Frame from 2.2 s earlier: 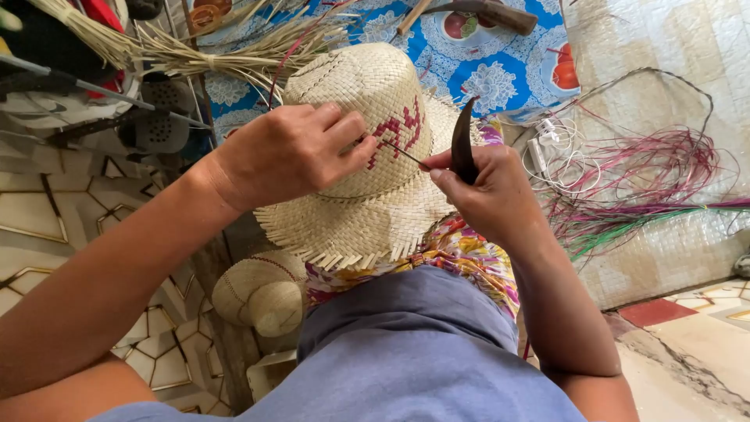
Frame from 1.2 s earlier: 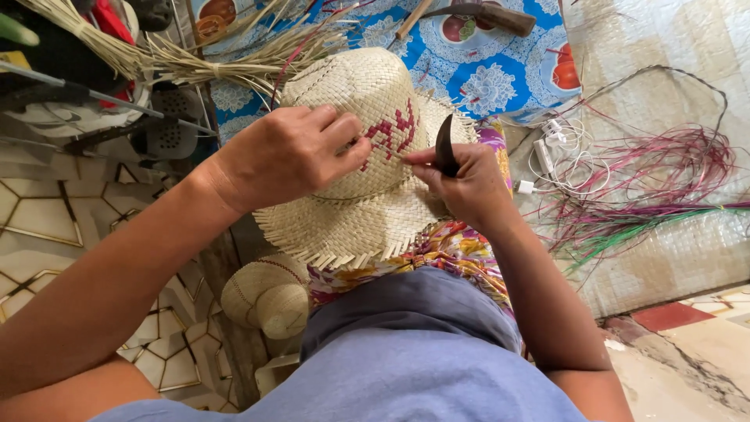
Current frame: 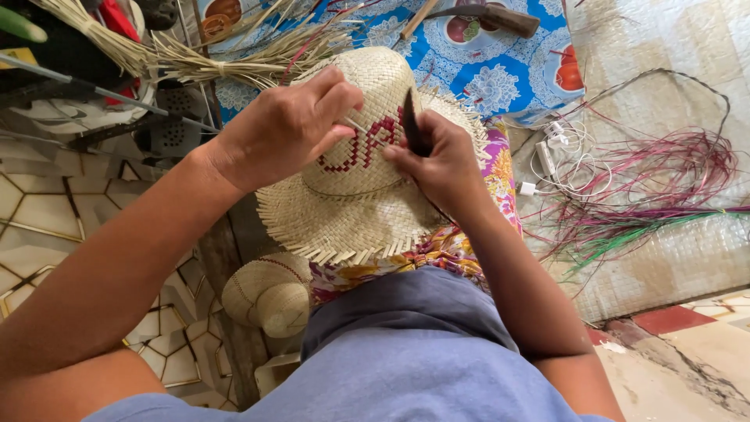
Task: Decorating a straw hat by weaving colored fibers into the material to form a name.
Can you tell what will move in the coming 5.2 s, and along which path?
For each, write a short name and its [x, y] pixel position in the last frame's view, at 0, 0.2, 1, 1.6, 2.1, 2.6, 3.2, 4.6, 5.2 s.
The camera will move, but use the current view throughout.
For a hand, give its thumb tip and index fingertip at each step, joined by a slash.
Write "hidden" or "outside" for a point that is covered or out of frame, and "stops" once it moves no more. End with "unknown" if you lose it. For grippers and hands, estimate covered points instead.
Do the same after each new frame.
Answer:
straw hat with red lettering: [366, 158] [365, 156] [362, 154] [368, 153] [368, 153] [374, 152] [384, 152] [371, 152] [375, 153]
dark curved knife: [416, 138] [408, 128] [413, 142] [420, 135] [420, 132] [423, 129] [424, 141] [466, 149] [492, 133]
red fiber strip: [445, 217] [371, 135] [341, 129] [359, 131] [341, 126] [326, 121] [399, 84] [245, 189] [245, 189]
left hand: [350, 131]/[348, 107] [354, 138]/[335, 119] [252, 104]/[246, 107] [354, 135]/[343, 127] unknown
right hand: [383, 154]/[406, 148] [365, 144]/[392, 146] [385, 152]/[395, 151] [390, 150]/[398, 158] [393, 144]/[396, 149] [389, 143]/[410, 154] [400, 153]/[406, 155] [469, 119]/[440, 122] [491, 148]/[481, 108]

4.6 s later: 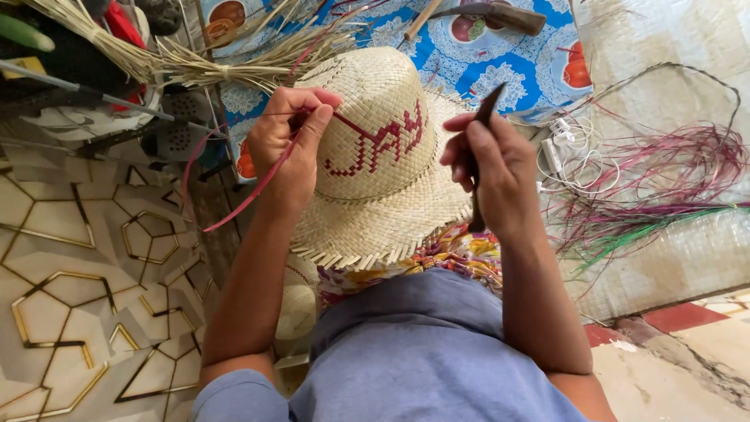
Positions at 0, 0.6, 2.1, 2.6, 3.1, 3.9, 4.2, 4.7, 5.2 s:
straw hat with red lettering: [377, 156] [381, 156] [371, 158] [364, 159] [362, 159] [369, 153] [369, 153] [369, 153] [375, 159]
dark curved knife: [475, 152] [501, 136] [459, 107] [452, 108] [445, 113] [422, 323] [432, 243] [415, 234] [449, 219]
red fiber strip: [252, 197] [251, 197] [222, 221] [296, 235] [278, 237] [379, 228] [414, 224] [401, 224] [455, 255]
left hand: [330, 102]/[327, 112] [325, 98]/[324, 104] [336, 111]/[337, 115] [354, 166]/[348, 166] [337, 189]/[335, 194] [342, 184]/[358, 171] [407, 219]/[412, 225] [401, 219]/[380, 236] [369, 153]/[374, 144]
right hand: [477, 122]/[447, 125] [501, 152]/[490, 111] [445, 119]/[404, 130] [426, 119]/[404, 124] [412, 126]/[402, 124] [396, 277]/[360, 270] [420, 246]/[411, 213] [416, 231]/[418, 230] [429, 225]/[446, 238]

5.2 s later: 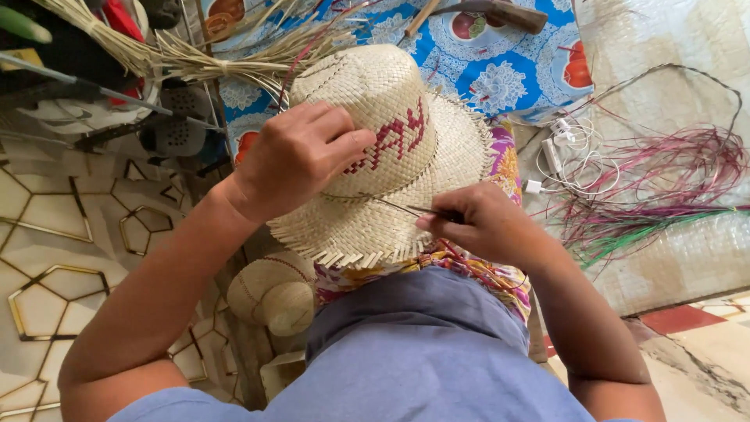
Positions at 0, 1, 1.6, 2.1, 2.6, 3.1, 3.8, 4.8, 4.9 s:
dark curved knife: [445, 216] [469, 174] [463, 165] [469, 167] [467, 166] [448, 168] [449, 164] [441, 163] [441, 163]
red fiber strip: [451, 252] [467, 273] [467, 274] [463, 269] [464, 269] [458, 263] [467, 272] stops
thin metal needle: [396, 206] [413, 165] [408, 162] [411, 166] [411, 166] [402, 166] [403, 161] [396, 157] [396, 159]
left hand: [366, 148]/[371, 139] [366, 141]/[371, 147] [364, 149]/[367, 153] [368, 150]/[370, 155] [369, 150]/[371, 156] [361, 151]/[357, 157] [353, 150]/[353, 152] [357, 154]/[361, 151] [355, 152]/[360, 149]
right hand: [425, 222]/[442, 234] [435, 184]/[454, 218] [436, 182]/[454, 214] [437, 185]/[455, 218] [437, 184]/[455, 216] [420, 180]/[436, 204] [421, 176]/[434, 198] [411, 169]/[423, 191] [412, 169]/[424, 195]

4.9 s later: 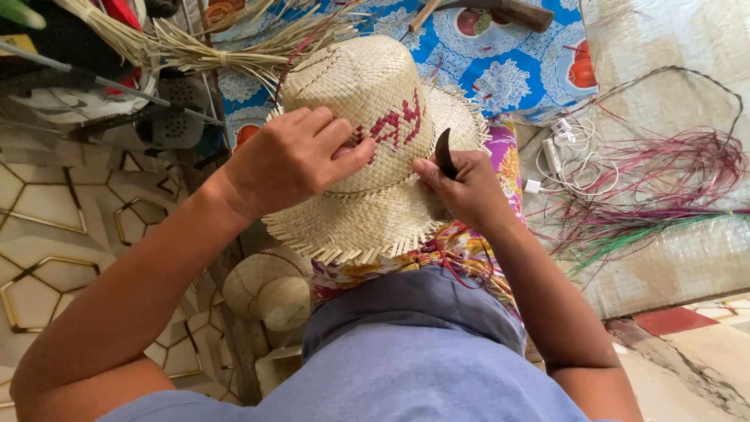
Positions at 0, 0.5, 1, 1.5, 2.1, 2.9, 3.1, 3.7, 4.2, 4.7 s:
dark curved knife: [445, 161] [445, 162] [447, 157] [436, 152] [412, 136] [419, 148] [417, 137] [434, 151] stops
red fiber strip: [463, 270] [462, 270] [448, 279] [441, 269] [449, 239] [340, 126] [342, 125] [302, 98] [321, 166] [330, 201]
thin metal needle: [400, 155] [401, 156] [396, 156] [392, 145] [347, 127] hidden hidden hidden hidden hidden
left hand: [360, 148]/[364, 144] [357, 147]/[361, 146] [348, 142]/[356, 141] [350, 143]/[356, 141] [350, 150]/[334, 122] [245, 94]/[232, 105] [317, 152]/[311, 119] [187, 33]/[202, 48] [282, 73]/[278, 75] [366, 130]/[358, 137]
right hand: [415, 166]/[427, 192] [414, 166]/[425, 193] [410, 166]/[429, 200] [407, 156]/[421, 180] [376, 146]/[408, 165] [387, 155]/[400, 163] [376, 148]/[409, 158] [400, 158]/[399, 159] stops

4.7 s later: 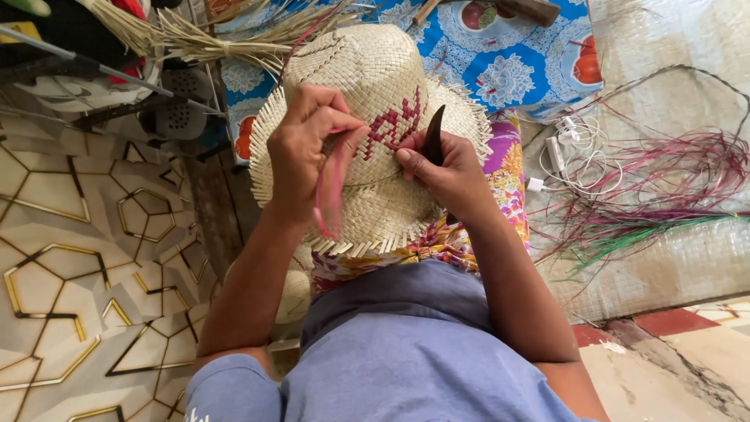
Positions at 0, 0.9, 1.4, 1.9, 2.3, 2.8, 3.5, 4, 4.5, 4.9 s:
straw hat with red lettering: [368, 141] [372, 141] [375, 143] [368, 147] [356, 148] [348, 148] [339, 151] [347, 147] stops
dark curved knife: [435, 150] [442, 153] [465, 276] [473, 143] [460, 114] [454, 106] [451, 101] [458, 101] [419, 322] [538, 221]
red fiber strip: [329, 193] [263, 204] [256, 197] [252, 201] [277, 198] [262, 193] [312, 257] [146, 163] [436, 140] [453, 198]
left hand: [366, 123]/[358, 130] [329, 101]/[320, 111] [322, 92]/[315, 99] [317, 92]/[313, 99] [336, 113]/[328, 116] [341, 113]/[337, 122] [334, 160]/[336, 154] [129, 178]/[154, 169] [372, 200]/[387, 190] [423, 197]/[449, 180]
right hand: [398, 152]/[402, 151] [413, 147]/[410, 160] [462, 257]/[439, 271] [476, 169]/[467, 126] [435, 114]/[399, 126] [424, 114]/[395, 123] [413, 121]/[403, 120] [399, 123]/[402, 120] [391, 263]/[373, 249] [476, 194]/[470, 192]

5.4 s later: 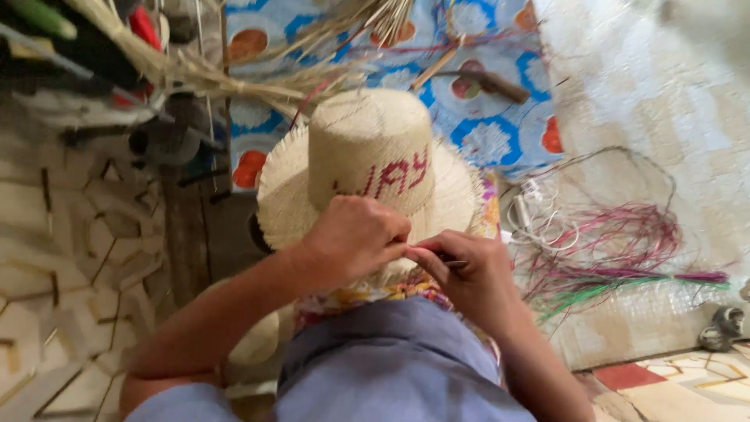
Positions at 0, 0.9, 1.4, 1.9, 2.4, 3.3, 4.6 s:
dark curved knife: [455, 263] [455, 221] [448, 222] [434, 218] [442, 217] [441, 200] [408, 174]
red fiber strip: [410, 249] [416, 220] [409, 218] [427, 282] [435, 281] [436, 278] [360, 167]
left hand: [412, 248]/[392, 243] [369, 192]/[372, 191] [367, 192]/[371, 188] [368, 190]/[371, 187] [362, 183]/[366, 183] [359, 181]/[363, 179] [311, 167]/[323, 158]
right hand: [411, 254]/[414, 252] [421, 229]/[409, 227] [409, 225]/[392, 217] [404, 216]/[400, 210] [407, 220]/[396, 208] [403, 204]/[410, 204] [376, 186]/[386, 194]

